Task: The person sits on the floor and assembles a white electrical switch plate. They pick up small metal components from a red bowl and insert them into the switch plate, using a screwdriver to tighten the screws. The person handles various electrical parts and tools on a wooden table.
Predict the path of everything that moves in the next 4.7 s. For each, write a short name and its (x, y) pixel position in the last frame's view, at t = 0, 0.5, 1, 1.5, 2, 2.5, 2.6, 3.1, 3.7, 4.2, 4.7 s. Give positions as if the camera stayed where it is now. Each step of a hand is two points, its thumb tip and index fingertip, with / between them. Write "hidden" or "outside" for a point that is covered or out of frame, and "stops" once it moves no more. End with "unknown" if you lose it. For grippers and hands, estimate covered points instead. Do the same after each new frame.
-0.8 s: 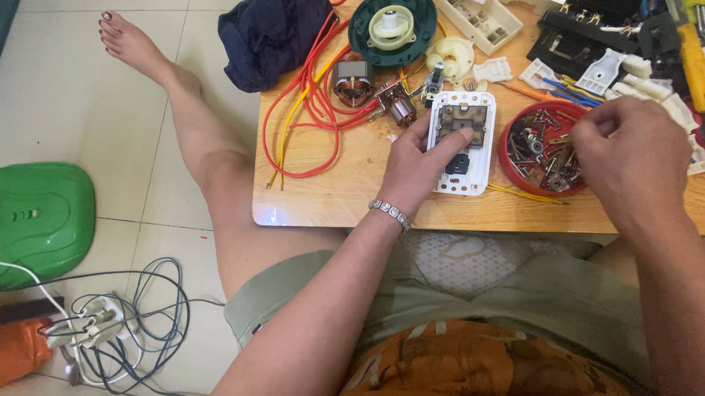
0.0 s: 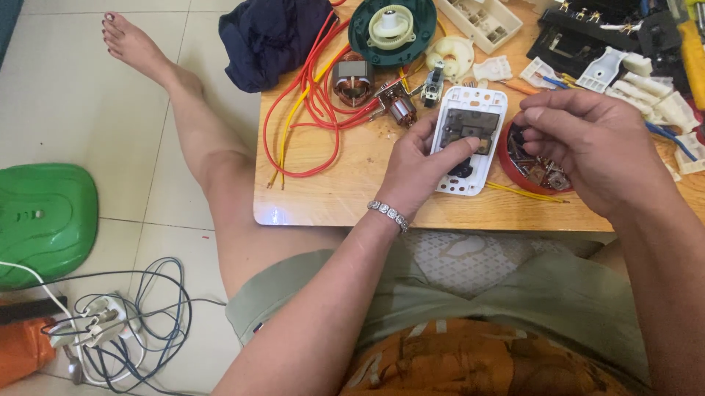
white electrical switch plate: (467, 141) (466, 141) (467, 144) (468, 148) (472, 149) (475, 149) (477, 148) (483, 136) (484, 140) (481, 140) (479, 146)
left hand: (470, 147)/(459, 112) (470, 153)/(459, 113) (473, 158)/(461, 119) (465, 141)/(464, 118) (439, 120)/(466, 112) (445, 117)/(468, 134) (465, 120)/(478, 124) (479, 135)/(475, 121) (483, 136)/(477, 127) (481, 136)/(477, 126) (486, 136)/(485, 138)
right hand: (537, 114)/(530, 105) (492, 126)/(489, 118) (494, 132)/(494, 121) (512, 112)/(514, 99) (515, 111)/(495, 117) (518, 110)/(499, 112) (510, 120)/(494, 114) (528, 101)/(508, 100) (516, 116)/(504, 109) (512, 121)/(500, 112) (514, 126)/(508, 105)

